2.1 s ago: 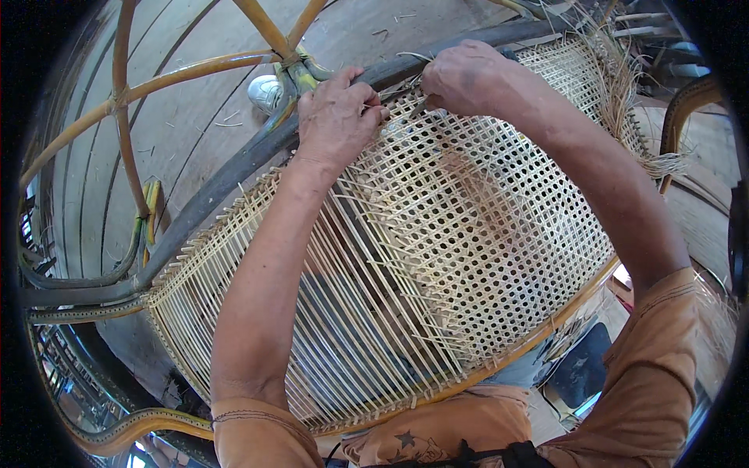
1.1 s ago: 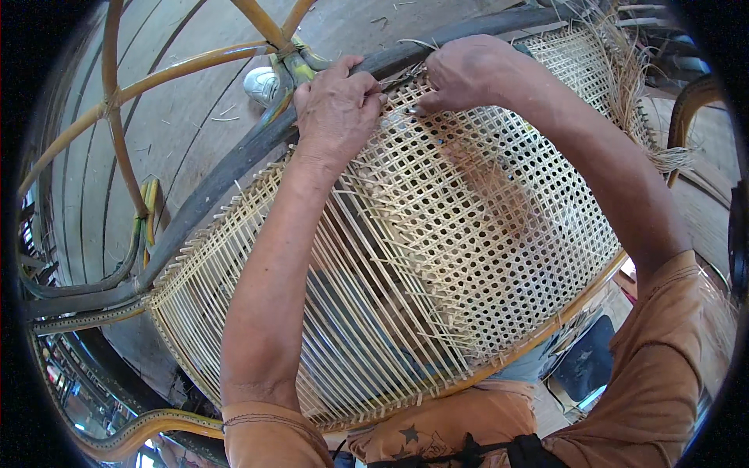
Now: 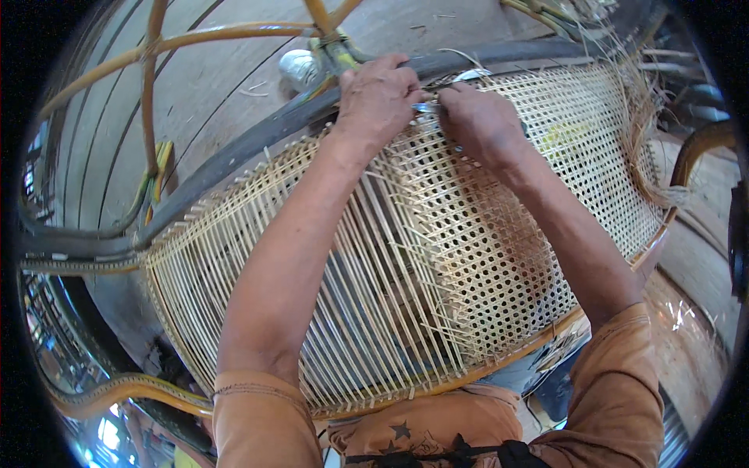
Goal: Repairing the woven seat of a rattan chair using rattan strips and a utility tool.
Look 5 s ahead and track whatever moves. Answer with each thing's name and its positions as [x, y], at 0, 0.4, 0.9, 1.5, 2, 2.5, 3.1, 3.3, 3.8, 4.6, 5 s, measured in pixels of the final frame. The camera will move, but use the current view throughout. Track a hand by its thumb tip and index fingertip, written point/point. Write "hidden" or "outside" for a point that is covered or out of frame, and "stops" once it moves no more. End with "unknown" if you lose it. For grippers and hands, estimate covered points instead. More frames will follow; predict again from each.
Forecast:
small knife with black handle: [428, 108] [449, 98] [450, 96] [456, 94] [449, 111] [445, 108] [455, 93] [455, 95] [541, 175] [496, 124] [484, 118]
left hand: [416, 94]/[408, 87] [418, 92]/[418, 85] [421, 91]/[420, 84] [429, 88]/[428, 81] [428, 88]/[426, 83] [428, 88]/[427, 82] [428, 85]/[427, 77] [424, 88]/[426, 79] [429, 114]/[431, 98] [426, 108]/[425, 101] [420, 107]/[417, 100]
right hand: [453, 118]/[447, 108] [450, 112]/[453, 100] [446, 109]/[460, 102] [452, 107]/[462, 99] [450, 117]/[452, 104] [451, 111]/[451, 101] [448, 102]/[458, 101] [450, 105]/[461, 105] [507, 120]/[505, 129] [493, 137]/[493, 141] [487, 134]/[485, 136]

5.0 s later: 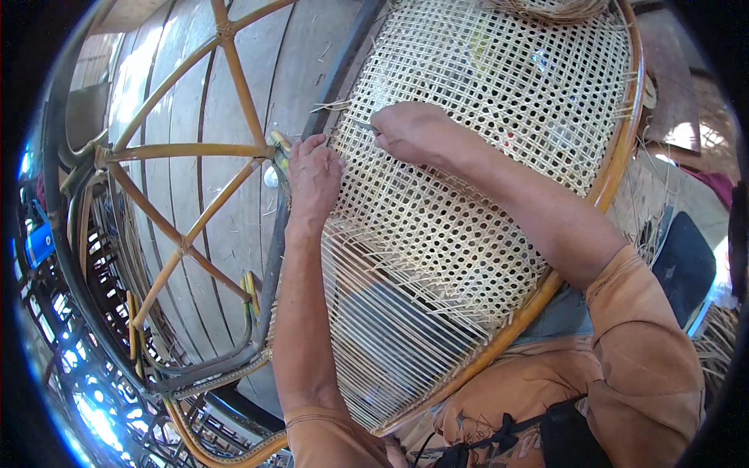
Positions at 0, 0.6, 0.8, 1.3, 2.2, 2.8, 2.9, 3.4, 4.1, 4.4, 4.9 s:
small knife with black handle: [372, 129] [363, 129] [365, 128] [361, 200] [329, 255] [324, 240] [323, 238] [316, 232] [340, 140] [330, 142] [324, 148]
short rattan strip: hidden hidden hidden hidden [338, 152] [338, 164] [341, 163] [341, 161] [355, 132] [359, 134] [340, 152]
left hand: [337, 161]/[332, 157] [332, 153]/[330, 147] [303, 160]/[300, 153] [399, 219]/[371, 194] [336, 251]/[345, 252] [328, 233]/[344, 235] [330, 232]/[344, 234] [323, 222]/[336, 222] [346, 154]/[335, 148] [346, 153]/[340, 164] [326, 168]/[325, 170]
right hand: [383, 138]/[390, 136] [385, 139]/[388, 139] [377, 142]/[390, 142] [338, 201]/[362, 202] [363, 138]/[358, 137] [362, 139]/[353, 138] [364, 138]/[354, 140] [350, 144]/[347, 137] [376, 123]/[370, 118] [370, 124]/[366, 120] [352, 140]/[359, 132]

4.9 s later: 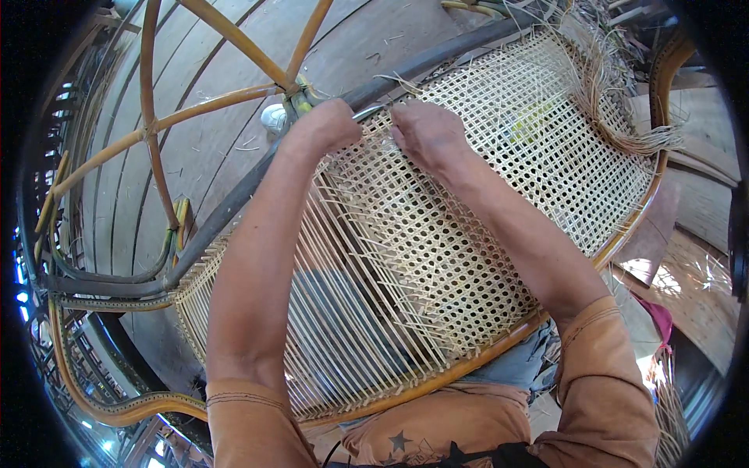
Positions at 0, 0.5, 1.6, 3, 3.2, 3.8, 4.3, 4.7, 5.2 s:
small knife with black handle: [362, 115] [354, 107] [314, 94] [302, 105] [292, 112] [263, 124] [303, 93] [330, 70] [315, 74]
short rattan strip: [377, 128] [367, 124] hidden hidden hidden [360, 119] hidden hidden hidden
left hand: [353, 134]/[346, 135] [349, 120]/[339, 124] [362, 120]/[365, 117] [354, 110]/[351, 102] [346, 113]/[341, 105] [336, 116]/[322, 109] [353, 113]/[356, 102] [391, 104]/[394, 92] [366, 121]/[374, 107]
right hand: [397, 124]/[406, 122] [375, 126]/[381, 126] [403, 136]/[413, 128] [401, 123]/[399, 120] [405, 121]/[408, 122] [360, 120]/[366, 126] [385, 130]/[394, 133] [379, 133]/[389, 130] [395, 125]/[397, 120]

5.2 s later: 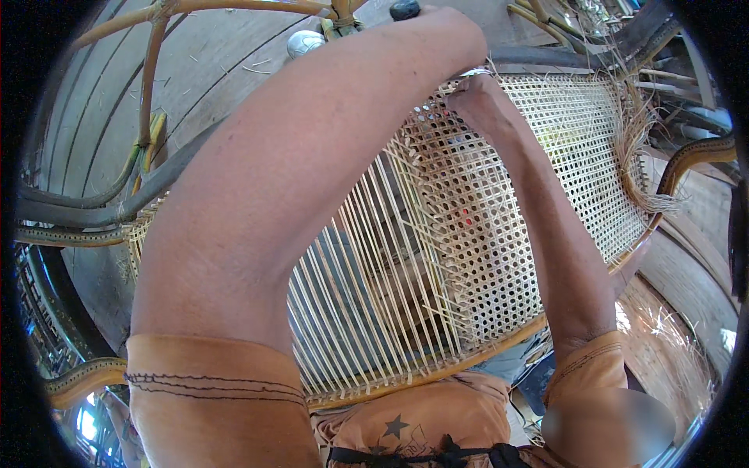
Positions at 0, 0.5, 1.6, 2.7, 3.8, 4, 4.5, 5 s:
small knife with black handle: [406, 12] [389, 17] [428, 74] [342, 42] [361, 40] stops
short rattan strip: hidden hidden hidden [444, 103] [408, 79] [406, 81] [410, 78] [413, 79]
left hand: [443, 82]/[448, 72] [438, 70]/[440, 59] [419, 81]/[405, 70] [356, 52]/[341, 63] unknown
right hand: [453, 98]/[453, 93] [450, 98]/[453, 91] [568, 217]/[569, 215] [472, 124]/[471, 117] [429, 94]/[423, 84] [427, 96]/[420, 85] [434, 93]/[419, 82] [439, 102]/[422, 85]

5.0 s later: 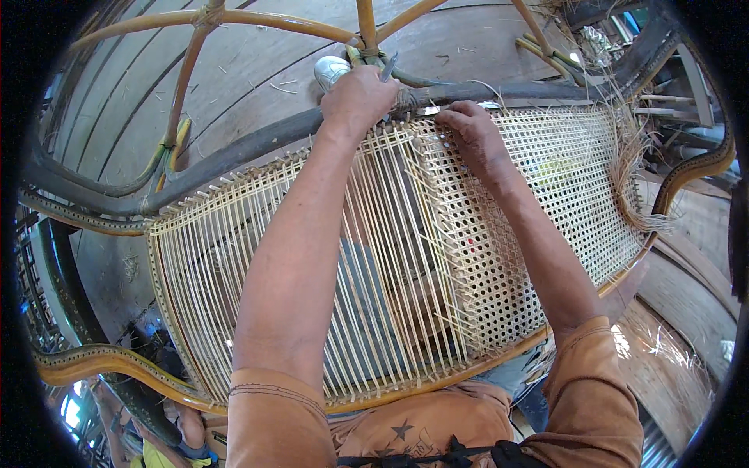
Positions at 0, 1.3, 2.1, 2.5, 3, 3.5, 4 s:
small knife with black handle: [386, 70] [402, 73] [406, 83] [423, 85] [397, 102] [409, 108] [397, 73]
black loop-handled cutting pliers: hidden [497, 409] [474, 398] [494, 425] [532, 419] [560, 397] [587, 303]
left hand: [393, 84]/[376, 85] [403, 94]/[394, 88] [405, 99]/[395, 89] [428, 99]/[406, 96] [372, 119]/[357, 119] [396, 122]/[377, 126] [409, 86]/[394, 86]
right hand: [450, 133]/[436, 116] [561, 372]/[561, 367] [456, 404]/[460, 400] [485, 427]/[486, 427] [521, 431]/[513, 414] [551, 406]/[538, 384] [560, 277]/[534, 294]

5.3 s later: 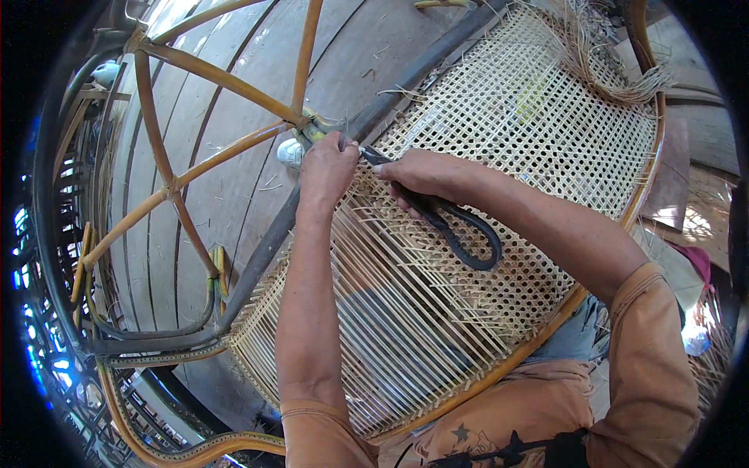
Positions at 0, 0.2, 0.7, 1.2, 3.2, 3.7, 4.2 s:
small knife with black handle: [343, 137] [344, 139] [361, 148] [321, 143] hidden hidden hidden
black loop-handled cutting pliers: [421, 201] [420, 198] [468, 215] [431, 201] hidden hidden hidden
left hand: [353, 143]/[345, 148] [353, 144]/[347, 150] [358, 157]/[349, 153] [335, 145]/[332, 147] [535, 348]/[525, 350] [534, 344]/[528, 342] [536, 341]/[529, 340]
right hand: [379, 170]/[398, 198] [373, 169]/[398, 197] [421, 179]/[446, 214] [379, 173]/[407, 203] [602, 233]/[599, 226] [580, 188]/[576, 176] [583, 181]/[580, 177]

